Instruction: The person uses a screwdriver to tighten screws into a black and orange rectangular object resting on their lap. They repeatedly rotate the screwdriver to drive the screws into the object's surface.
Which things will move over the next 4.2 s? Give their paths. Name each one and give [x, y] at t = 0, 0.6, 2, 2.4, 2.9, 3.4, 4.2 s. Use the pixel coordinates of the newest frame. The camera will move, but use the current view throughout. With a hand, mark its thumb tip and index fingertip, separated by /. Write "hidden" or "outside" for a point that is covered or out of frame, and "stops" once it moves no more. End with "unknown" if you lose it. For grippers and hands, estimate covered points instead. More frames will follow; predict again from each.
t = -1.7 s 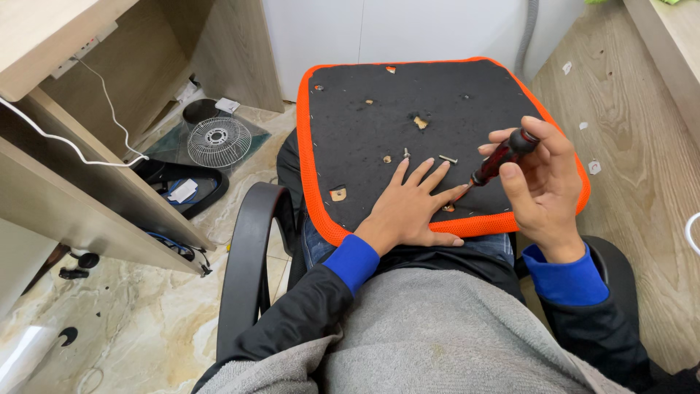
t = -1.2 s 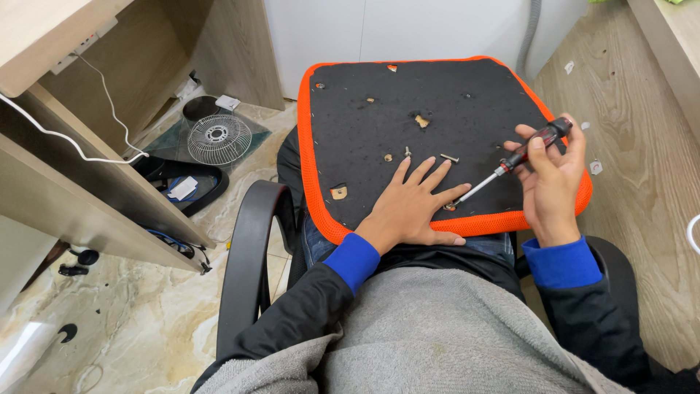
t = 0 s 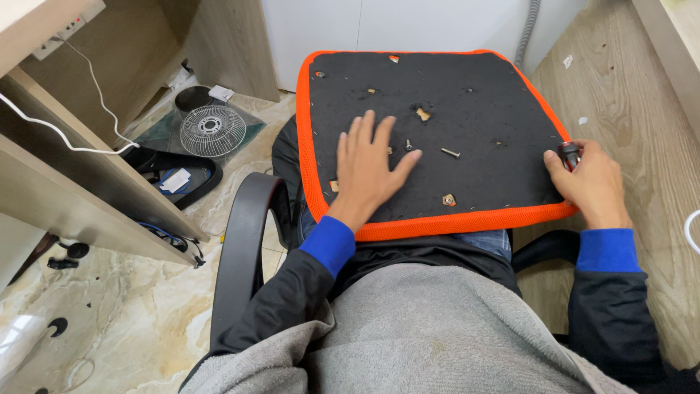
red and black screwdriver: [570, 155] [589, 166] [501, 160] [485, 161] [498, 142] [509, 148] [477, 167]
left hand: [416, 158]/[388, 119] [356, 143]/[311, 105] [444, 212]/[437, 201] stops
right hand: [551, 155]/[578, 147] [559, 167]/[589, 191] [518, 143]/[522, 116] [478, 164]/[484, 121] [480, 152]/[537, 105] [498, 152]/[557, 105] [466, 177]/[500, 124]

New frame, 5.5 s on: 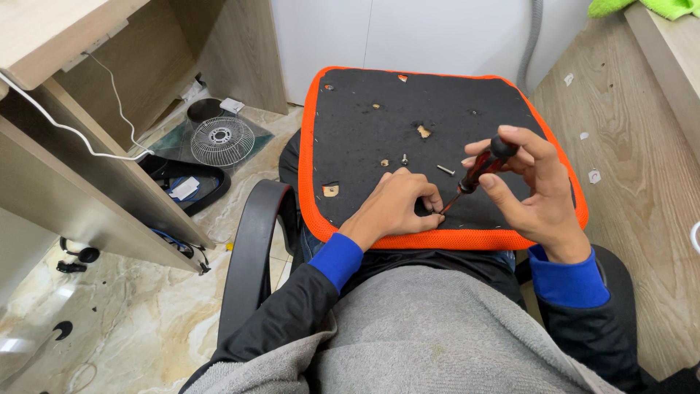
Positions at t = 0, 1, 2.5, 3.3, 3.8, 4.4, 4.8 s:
right hand: [480, 181]/[502, 131] [477, 173]/[501, 124] [481, 177]/[504, 127] [483, 172]/[504, 125] [475, 173]/[498, 123] [485, 169]/[505, 118] [488, 160]/[510, 112]

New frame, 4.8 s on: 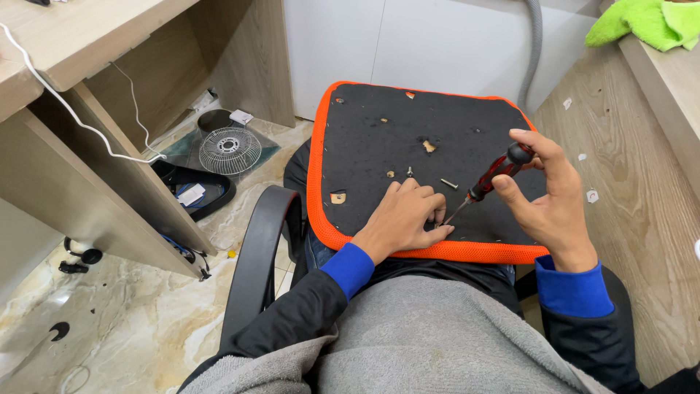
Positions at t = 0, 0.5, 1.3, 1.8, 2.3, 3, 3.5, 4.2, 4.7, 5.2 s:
right hand: [492, 174]/[514, 129] [482, 189]/[502, 147] [491, 176]/[508, 138] [497, 180]/[507, 140] [490, 186]/[508, 137] [480, 188]/[498, 144] [486, 182]/[503, 138] [475, 192]/[502, 147] [484, 184]/[504, 142] [494, 185]/[514, 140]

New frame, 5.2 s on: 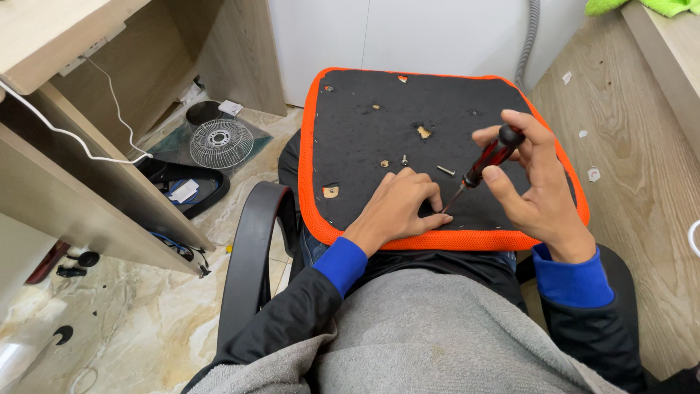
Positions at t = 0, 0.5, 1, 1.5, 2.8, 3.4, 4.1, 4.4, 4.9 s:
red and black screwdriver: [485, 164] [485, 169] [479, 172] stops
left hand: [447, 222]/[431, 212] [448, 221]/[432, 211] [448, 222]/[432, 212] [448, 198]/[437, 199] [434, 193]/[422, 159] [434, 199]/[426, 163] [436, 199]/[427, 164] [435, 199]/[427, 164] [426, 193]/[423, 160]
right hand: [488, 171]/[508, 122] [489, 175]/[508, 123] [482, 176]/[501, 127] [482, 176]/[505, 129] [478, 175]/[494, 130] [480, 175]/[501, 127] [482, 176]/[498, 129] [477, 181]/[497, 130] [501, 174]/[508, 126]

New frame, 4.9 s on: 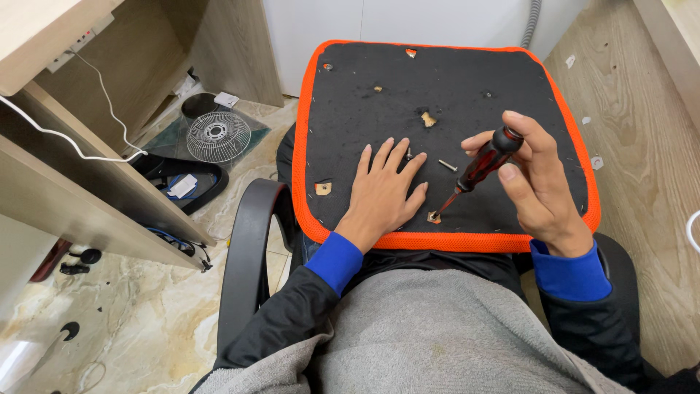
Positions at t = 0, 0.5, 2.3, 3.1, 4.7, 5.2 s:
right hand: [501, 169]/[509, 118] [485, 174]/[497, 129] [483, 172]/[500, 126] [491, 166]/[508, 119] [495, 156]/[517, 110] [505, 167]/[512, 126]

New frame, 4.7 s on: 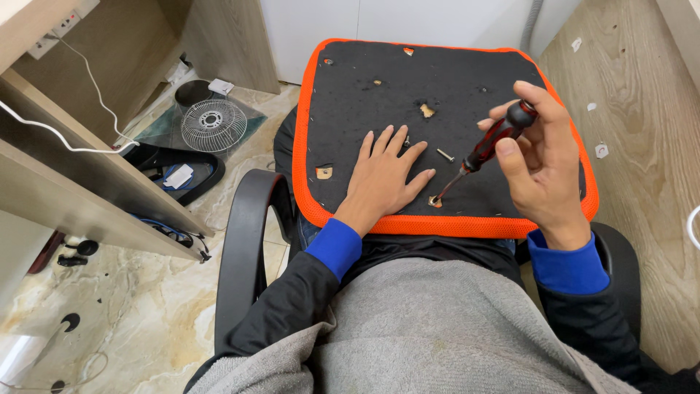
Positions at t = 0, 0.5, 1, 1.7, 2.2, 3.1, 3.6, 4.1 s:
right hand: [496, 144]/[520, 96] [507, 154]/[515, 112] [482, 149]/[511, 102] [499, 150]/[514, 104] [494, 157]/[516, 107] [492, 155]/[509, 112] [489, 148]/[512, 109] [482, 152]/[508, 108]

